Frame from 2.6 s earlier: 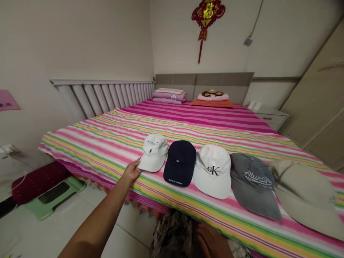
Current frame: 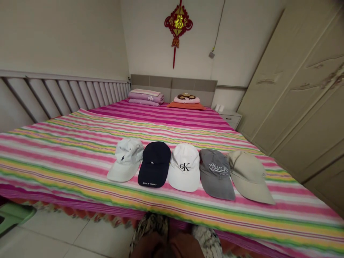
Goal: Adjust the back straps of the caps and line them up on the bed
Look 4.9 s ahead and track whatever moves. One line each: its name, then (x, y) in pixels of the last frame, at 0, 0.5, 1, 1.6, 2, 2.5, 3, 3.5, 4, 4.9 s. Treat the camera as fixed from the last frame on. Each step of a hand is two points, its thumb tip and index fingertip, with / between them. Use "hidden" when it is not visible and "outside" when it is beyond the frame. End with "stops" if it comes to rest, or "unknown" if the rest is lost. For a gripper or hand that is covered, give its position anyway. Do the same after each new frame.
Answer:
off-white cap with small dark logo: (126, 159) (126, 159) (126, 159) (126, 159) (121, 156) (162, 198) (176, 246) outside outside outside
left hand: (158, 250)/(163, 250) (158, 201)/(156, 180) (154, 198)/(155, 177) (118, 184)/(117, 183) (117, 181)/(114, 171) (149, 245)/(155, 223) (152, 205)/(160, 201) (164, 238)/(176, 224) (179, 227)/(182, 226) (142, 207)/(143, 208)
right hand: (173, 240)/(173, 248) (217, 221)/(252, 202) (220, 213)/(232, 198) (182, 240)/(175, 220) unknown

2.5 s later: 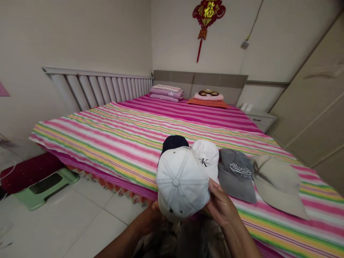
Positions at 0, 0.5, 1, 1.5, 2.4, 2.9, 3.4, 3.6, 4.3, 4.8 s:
off-white cap with small dark logo: (182, 183) (194, 223) (204, 245) (200, 252) (174, 224) (158, 208) (140, 144) (142, 145) stops
navy blue cap: (174, 143) (174, 143) (174, 143) (174, 143) (174, 143) (174, 143) (174, 143) (170, 148) (168, 160) (187, 209)
left hand: (167, 219)/(173, 203) (174, 187)/(180, 185) (187, 210)/(197, 204) (200, 206)/(202, 208) (168, 183)/(167, 186) (155, 167)/(156, 166) (136, 116)/(136, 116) (131, 117)/(136, 123) (156, 151)/(160, 150) (175, 186)/(181, 186)
right hand: (208, 181)/(198, 173) (227, 215)/(212, 201) (219, 202)/(217, 205) (213, 204)/(214, 210) (183, 179)/(186, 185) (179, 165)/(176, 168) (179, 170)/(179, 174) (179, 166)/(180, 170) (184, 202)/(182, 197) (192, 185)/(192, 193)

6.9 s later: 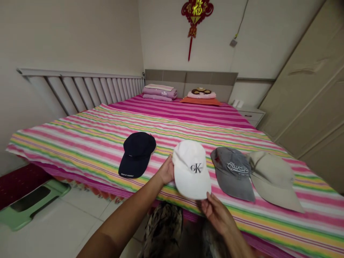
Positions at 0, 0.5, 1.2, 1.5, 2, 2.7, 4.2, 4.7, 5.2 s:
white CK cap: (191, 169) (196, 222) (183, 228) (156, 209) (136, 153) stops
grey cap with Always lettering: (234, 171) (234, 171) (234, 171) (234, 171) (234, 171) (232, 170) (216, 241) (229, 255) outside
left hand: (173, 155)/(182, 160) (196, 182)/(194, 183) (174, 181)/(171, 182) (144, 167)/(144, 167) (125, 113)/(127, 119) (149, 147)/(146, 138) (202, 190)/(205, 182) (209, 223)/(217, 213) (221, 223)/(214, 218)
right hand: (203, 192)/(206, 192) (225, 196)/(216, 191) (212, 184)/(215, 191) (186, 167)/(189, 173) (165, 125)/(166, 127) (236, 192)/(239, 195) (230, 214)/(227, 211) (240, 225)/(232, 207) (233, 225)/(221, 214)

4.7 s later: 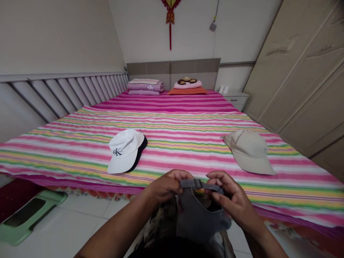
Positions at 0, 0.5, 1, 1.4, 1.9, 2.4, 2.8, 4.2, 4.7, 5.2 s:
grey cap with Always lettering: (200, 213) (191, 219) (194, 218) (191, 215) (188, 212) (191, 214) (182, 195) (124, 153) stops
beige cap: (249, 150) (249, 150) (249, 150) (249, 150) (249, 150) (249, 150) (249, 150) (245, 145) (201, 165) (205, 200)
left hand: (186, 193)/(195, 185) (196, 191)/(193, 189) (195, 187)/(196, 189) (195, 188)/(198, 190) (192, 185)/(193, 188) (192, 184)/(191, 187) (162, 171)/(163, 171) (162, 161)/(163, 156) (178, 148)/(179, 141) (180, 166)/(197, 155)
right hand: (212, 190)/(207, 178) (205, 191)/(195, 184) (206, 181)/(203, 189) (201, 185)/(200, 191) (202, 190)/(194, 183) (199, 178)/(195, 181) (206, 160)/(209, 167) (252, 157)/(255, 160) (212, 197)/(213, 191) (233, 186)/(234, 183)

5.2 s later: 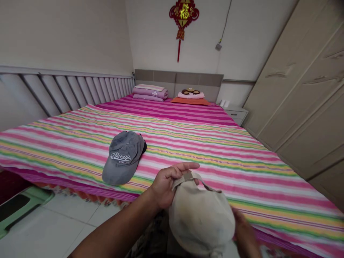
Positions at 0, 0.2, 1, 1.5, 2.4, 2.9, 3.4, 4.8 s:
beige cap: (202, 215) (193, 226) (195, 234) (192, 234) (136, 211) (122, 145) (123, 150) (134, 151)
left hand: (181, 176)/(198, 167) (188, 191)/(206, 177) (197, 207)/(198, 198) (197, 199)/(192, 198) (122, 168)/(125, 167) (108, 111)/(110, 115) (111, 150)/(120, 151) (121, 159)/(120, 159)
right hand: (231, 203)/(232, 200) (232, 194)/(228, 187) (207, 196)/(208, 203) (201, 197)/(204, 203) (165, 169)/(167, 178) (148, 127)/(144, 130) (136, 151)/(134, 155) (151, 164)/(150, 171)

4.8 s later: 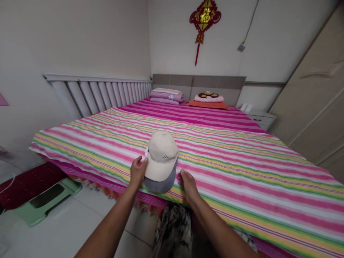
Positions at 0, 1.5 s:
left hand: (150, 162)/(148, 161) (183, 180)/(183, 190)

